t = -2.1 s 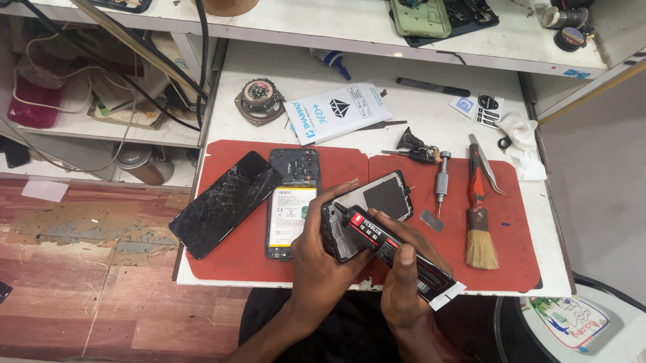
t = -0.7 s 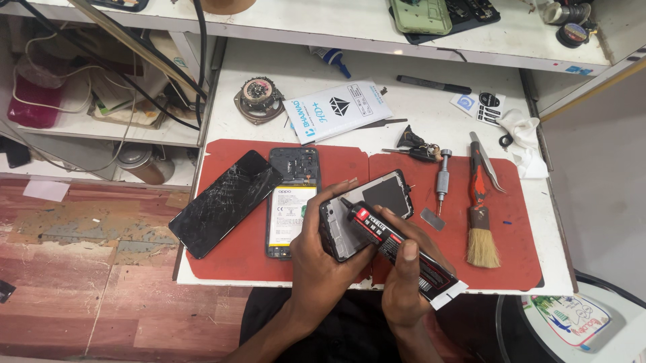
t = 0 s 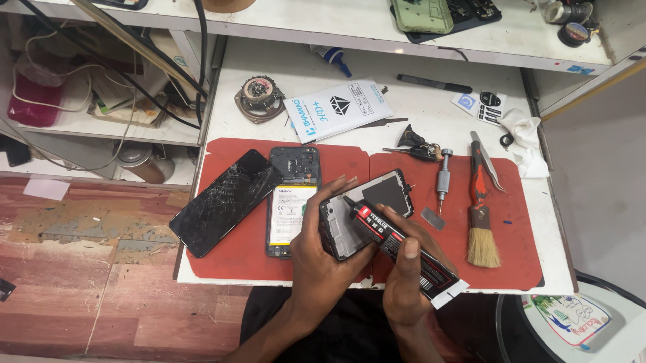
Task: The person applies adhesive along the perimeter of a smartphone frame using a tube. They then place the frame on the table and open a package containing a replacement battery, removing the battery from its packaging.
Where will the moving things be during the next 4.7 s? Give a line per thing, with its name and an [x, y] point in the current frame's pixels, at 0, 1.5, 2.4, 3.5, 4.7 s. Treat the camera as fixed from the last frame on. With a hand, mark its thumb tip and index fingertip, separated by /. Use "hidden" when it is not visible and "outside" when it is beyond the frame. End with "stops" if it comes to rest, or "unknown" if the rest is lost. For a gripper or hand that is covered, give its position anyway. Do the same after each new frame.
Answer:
black and red adhesive tube: [406, 251] [408, 249] [415, 247] [418, 246] [421, 243]
right hand: [412, 241]/[390, 214] [415, 239]/[396, 211] [422, 236]/[400, 211] [429, 234]/[404, 208] [431, 232]/[407, 206]

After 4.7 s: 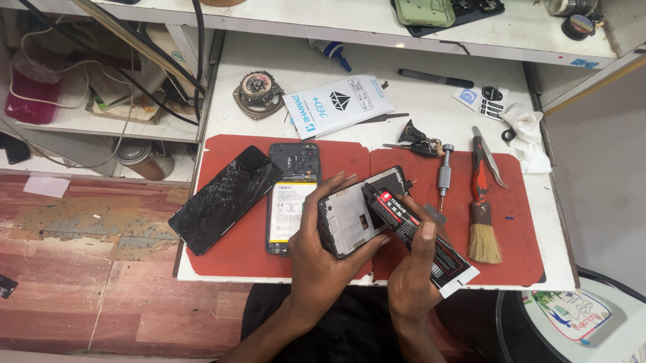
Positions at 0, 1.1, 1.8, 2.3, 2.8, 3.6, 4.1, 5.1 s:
smartphone frame with silver plate: [363, 213] [363, 213] [373, 224] [342, 226] stops
black and red adhesive tube: [422, 240] [431, 236] [480, 229] [451, 246] [419, 252] stops
left hand: [388, 240]/[342, 177] [389, 241]/[341, 176] [387, 269]/[338, 185] [387, 254]/[320, 166] [385, 261]/[327, 173] [384, 262]/[331, 174] stops
right hand: [432, 229]/[408, 203] [446, 227]/[421, 202] [522, 238]/[482, 206] [475, 245]/[440, 209] [428, 248]/[403, 212] [423, 245]/[401, 213] [427, 245]/[404, 211] [427, 242]/[408, 211]

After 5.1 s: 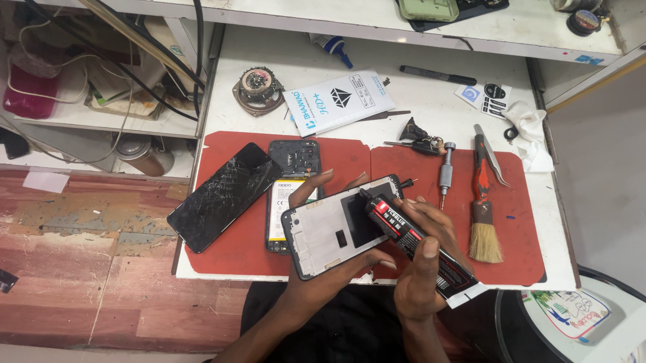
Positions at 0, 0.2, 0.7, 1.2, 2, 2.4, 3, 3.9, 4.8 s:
black and red adhesive tube: [421, 249] [424, 249] [427, 247] [430, 245] [433, 244] [433, 244] [439, 242] [442, 241] [445, 240]
left hand: [384, 259]/[331, 173] [386, 259]/[332, 172] [388, 260]/[331, 171] [387, 260]/[330, 173] [393, 262]/[360, 185] [392, 261]/[344, 175] [392, 261]/[354, 180] [393, 261]/[344, 172] [391, 261]/[330, 171]
right hand: [427, 241]/[408, 209] [431, 239]/[410, 209] [433, 236]/[412, 206] [437, 233]/[418, 205] [443, 234]/[420, 205] [443, 233]/[419, 205] [450, 232]/[430, 203] [453, 229]/[431, 202] [454, 227]/[435, 202]

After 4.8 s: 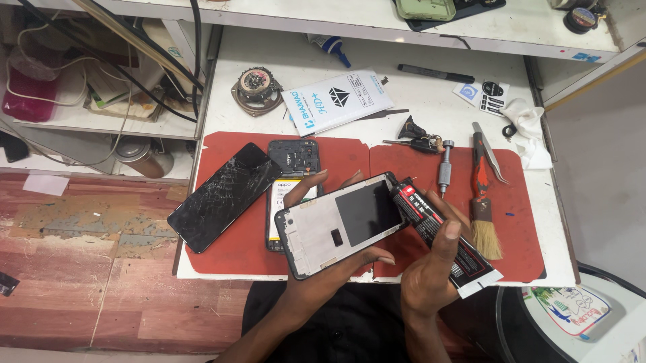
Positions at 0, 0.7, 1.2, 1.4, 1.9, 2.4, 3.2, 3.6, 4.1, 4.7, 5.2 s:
left hand: [390, 260]/[328, 170] [391, 260]/[328, 173] [390, 261]/[328, 172] [389, 261]/[330, 173] [386, 257]/[331, 174] [387, 258]/[332, 181] [387, 260]/[331, 187] [386, 258]/[331, 189] [382, 250]/[322, 186] stops
right hand: [453, 226]/[434, 201] [453, 227]/[433, 200] [458, 223]/[436, 200] [458, 224]/[437, 200] [457, 224]/[438, 199] [460, 224]/[440, 201] [458, 224]/[439, 202] [458, 227]/[438, 206] [470, 235]/[446, 205] [459, 229]/[439, 206] [458, 232]/[440, 207]

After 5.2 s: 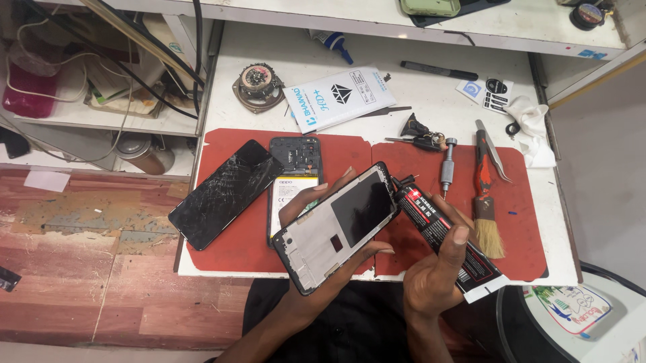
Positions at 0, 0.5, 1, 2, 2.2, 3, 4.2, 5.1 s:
smartphone frame with silver plate: [337, 228] [338, 229] [342, 230] [331, 226] [347, 248] [373, 281] [374, 270] [368, 249]
black and red adhesive tube: [449, 242] [449, 242] [451, 238] [474, 230] [486, 211] [409, 209] [382, 220] [361, 206]
small black tube cap: [408, 179] [408, 179] [408, 179] [408, 179] [408, 179] [408, 179] hidden [444, 172]
left hand: [387, 252]/[327, 186] [386, 252]/[329, 189] [389, 257]/[335, 191] [380, 256]/[356, 202] [370, 308]/[360, 227] [390, 356]/[369, 184] [389, 337]/[383, 198] [379, 313]/[381, 191]
right hand: [460, 231]/[442, 207] [461, 229]/[441, 206] [459, 227]/[442, 203] [522, 240]/[477, 205] [534, 224]/[481, 197] [448, 209]/[413, 201] [409, 222]/[405, 174] [457, 168]/[454, 162]

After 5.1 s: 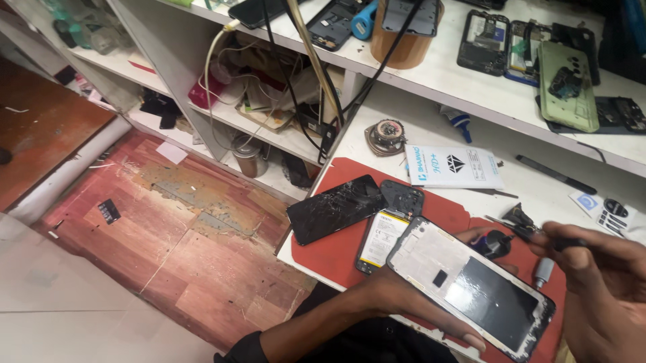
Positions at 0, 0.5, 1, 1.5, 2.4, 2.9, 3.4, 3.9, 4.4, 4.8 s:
smartphone frame with silver plate: [469, 287] [442, 269] [457, 274] [455, 271] [460, 281] [457, 290] [367, 233] [415, 246] [431, 227] [398, 224]
black and red adhesive tube: [494, 244] [482, 226] [505, 234] [501, 229] [496, 243] [497, 248] [603, 294] [597, 277] stops
small black tube cap: [567, 243] [521, 215] [527, 218] [521, 220] [494, 249] [503, 248] [618, 255] stops
left hand: [478, 347]/[487, 241] [458, 324]/[453, 212] [469, 329]/[473, 219] [468, 328]/[472, 215] [473, 341]/[481, 228] [456, 352]/[484, 234] [406, 274]/[373, 179] [448, 285]/[410, 193] [417, 299]/[372, 184] [377, 268]/[346, 173]
right hand: [576, 244]/[572, 238] [527, 218]/[524, 204] [532, 220]/[528, 207] [526, 223]/[529, 206] [518, 251]/[513, 237] [459, 292]/[473, 249] [599, 301]/[626, 300] [512, 272]/[475, 231] [505, 221]/[473, 196] [478, 213]/[444, 202]

